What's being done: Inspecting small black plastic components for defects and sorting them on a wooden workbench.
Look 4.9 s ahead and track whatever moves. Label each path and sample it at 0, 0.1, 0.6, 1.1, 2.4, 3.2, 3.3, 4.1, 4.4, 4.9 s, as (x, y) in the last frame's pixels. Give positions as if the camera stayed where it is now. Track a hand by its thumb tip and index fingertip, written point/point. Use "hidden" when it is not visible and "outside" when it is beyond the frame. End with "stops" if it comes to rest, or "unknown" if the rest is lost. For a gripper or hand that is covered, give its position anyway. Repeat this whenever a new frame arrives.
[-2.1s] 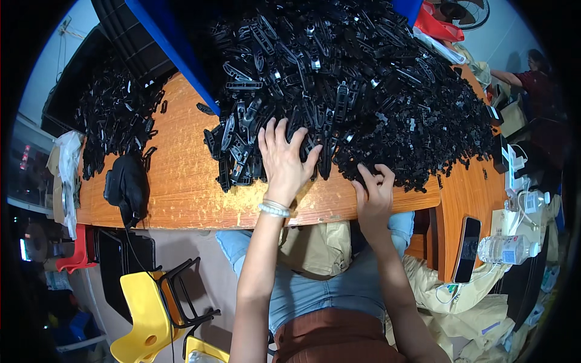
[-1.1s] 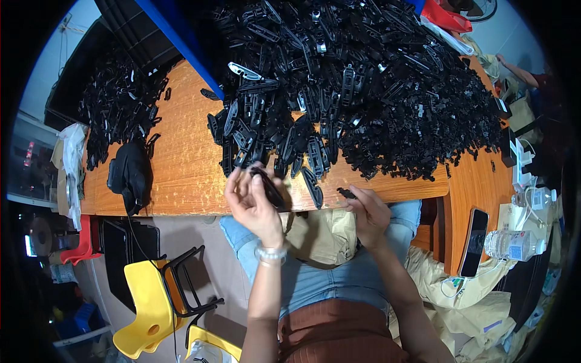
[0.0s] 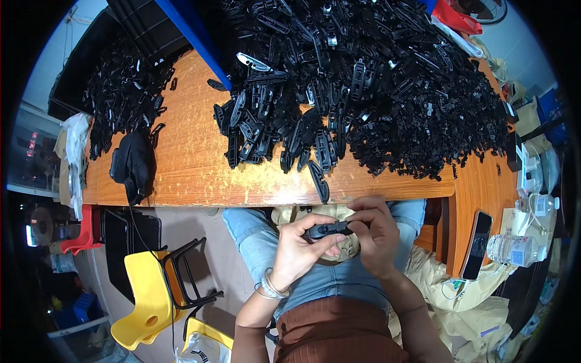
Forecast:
long black plastic shell: (319, 181) (319, 181) (319, 181) (310, 180) (336, 222) (334, 223) (335, 222) hidden hidden hidden
long black plastic shell: (323, 151) (323, 151) (323, 151) (323, 151) (323, 151) (323, 151) (323, 151) (320, 149) (329, 194) (335, 210)
small black plastic insert: hidden hidden hidden hidden hidden hidden hidden hidden (367, 190) (346, 209)
left hand: (339, 237)/(336, 222) (338, 237)/(336, 221) (327, 239)/(332, 230) (318, 189)/(305, 175) (343, 224)/(338, 198) (333, 230)/(335, 218) (333, 229)/(334, 218) (316, 169)/(322, 152) (329, 200)/(326, 188) (339, 219)/(338, 203)
right hand: (345, 226)/(348, 222) (345, 226)/(348, 221) (341, 241)/(336, 229) (385, 174)/(386, 168) (351, 218)/(349, 210) (344, 229)/(338, 215) (344, 230)/(338, 215) (374, 175)/(374, 169) (372, 189)/(368, 183) (357, 210)/(354, 201)

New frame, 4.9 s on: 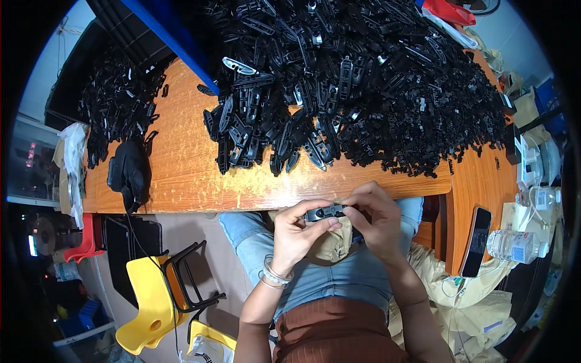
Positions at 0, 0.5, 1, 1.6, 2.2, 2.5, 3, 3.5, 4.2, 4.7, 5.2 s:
long black plastic shell: (292, 161) (292, 161) (292, 161) (303, 172) (313, 183) (314, 189) (328, 200) (346, 205) (336, 210) hidden hidden
long black plastic shell: (316, 156) (316, 156) (316, 156) (316, 156) (316, 156) (316, 156) (316, 156) (316, 156) (316, 156) (328, 155) (314, 162)
small black plastic insert: hidden hidden hidden hidden hidden (370, 166) (366, 180) (347, 190) hidden hidden hidden
left hand: (331, 221)/(330, 205) (334, 227)/(331, 205) (331, 221)/(330, 209) (307, 166)/(313, 147) (325, 184)/(314, 172) (322, 193)/(317, 182) (334, 207)/(329, 194) (339, 212)/(336, 189) (337, 217)/(335, 204) (318, 172)/(323, 155) (316, 172)/(307, 168)
right hand: (349, 211)/(345, 203) (345, 218)/(345, 210) (341, 222)/(339, 209) (384, 162)/(387, 155) (378, 167)/(380, 162) (372, 169)/(375, 163) (376, 177)/(372, 169) (357, 197)/(356, 189) (352, 214)/(351, 202) (348, 219)/(340, 207) (362, 183)/(366, 181)

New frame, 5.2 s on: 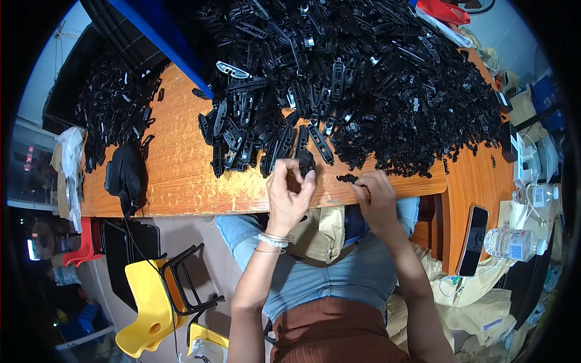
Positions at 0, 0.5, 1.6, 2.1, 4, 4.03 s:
long black plastic shell: (306, 164) (320, 206) hidden hidden hidden hidden
long black plastic shell: (300, 142) (300, 142) (303, 136) (307, 189) hidden hidden
small black plastic insert: hidden (346, 176) hidden (338, 192) hidden hidden
left hand: (310, 174)/(301, 170) (329, 212)/(326, 199) (306, 155)/(300, 141) (307, 199)/(304, 182) (314, 164)/(321, 142) (316, 160)/(323, 139)
right hand: (356, 185)/(360, 183) (344, 209)/(342, 204) (342, 183)/(339, 175) (350, 190)/(343, 185) (351, 193)/(344, 179) (356, 182)/(350, 169)

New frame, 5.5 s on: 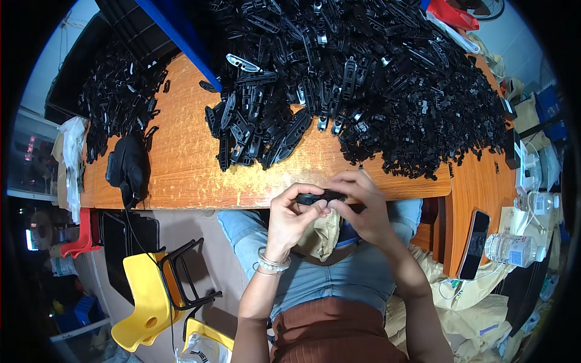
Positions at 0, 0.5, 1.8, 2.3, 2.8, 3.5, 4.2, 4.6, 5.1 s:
long black plastic shell: hidden hidden (290, 144) (290, 144) (313, 174) (325, 213) (324, 216) (305, 239) hidden
small black plastic insert: hidden (348, 178) (348, 178) (348, 178) (349, 180) (338, 209) hidden hidden hidden
left hand: (322, 203)/(320, 191) (298, 168)/(290, 158) (330, 212)/(332, 200) (289, 162)/(279, 152) (303, 187)/(297, 180) (333, 219)/(330, 206) (321, 223)/(324, 210) (306, 241)/(298, 223) (324, 253)/(315, 244)
right hand: (338, 200)/(333, 187) (347, 213)/(336, 200) (345, 212)/(342, 195) (337, 201)/(340, 192) (348, 186)/(351, 182) (347, 208)/(348, 205) (336, 223)/(332, 209) (314, 241)/(308, 236) (312, 221)/(310, 211)

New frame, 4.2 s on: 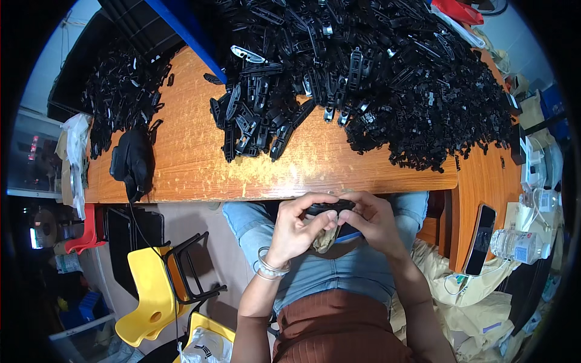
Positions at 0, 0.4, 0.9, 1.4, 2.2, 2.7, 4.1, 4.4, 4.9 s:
long black plastic shell: (330, 208) (311, 231) hidden hidden hidden hidden hidden hidden hidden
long black plastic shell: hidden hidden hidden hidden hidden hidden (341, 185) (332, 192) (338, 199)
beige sack: (324, 239) (324, 239) (319, 227) (333, 223) (329, 228) (331, 225) (336, 227) stops
left hand: (328, 215)/(331, 201) (312, 234)/(304, 215) (330, 246)/(320, 237) (339, 242)/(339, 235) (351, 251)/(348, 251) (338, 250)/(343, 249) (334, 193)/(331, 173) (335, 199)/(330, 183) (337, 203)/(337, 194)
right hand: (342, 215)/(339, 201) (320, 234)/(314, 228) (318, 213)/(316, 204) (359, 212)/(358, 202) (347, 225)/(349, 223) (350, 241)/(351, 239) (353, 178)/(350, 172) (352, 188)/(350, 184) (350, 204)/(346, 190)

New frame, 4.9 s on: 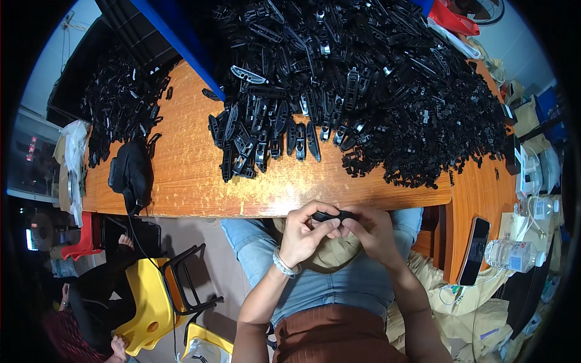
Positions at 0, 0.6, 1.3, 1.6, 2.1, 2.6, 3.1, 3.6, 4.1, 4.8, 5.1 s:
long black plastic shell: (300, 142) (310, 166) (324, 205) (331, 224) hidden hidden hidden hidden hidden hidden hidden
long black plastic shell: hidden hidden hidden (341, 132) (331, 140) (317, 192) (321, 191) (316, 173) (329, 200) (329, 218) (323, 231)
small black plastic insert: hidden hidden hidden hidden hidden (337, 177) (337, 183) (334, 180) (331, 192) hidden hidden
left hand: (332, 221)/(333, 212) (319, 151)/(302, 150) (330, 210)/(328, 197) (321, 204)/(330, 200) (335, 147)/(321, 131) (318, 200)/(313, 188) (324, 197)/(321, 184) (317, 178)/(313, 165) (321, 208)/(318, 187) (329, 223)/(331, 211) (319, 178)/(315, 172)
right hand: (345, 221)/(342, 208) (366, 170)/(368, 164) (347, 203)/(349, 195) (344, 230)/(337, 219) (346, 173)/(353, 165) (349, 184)/(350, 181) (345, 187)/(344, 181) (347, 182)/(344, 177) (345, 198)/(343, 191) (339, 224)/(336, 211) (340, 231)/(335, 220)

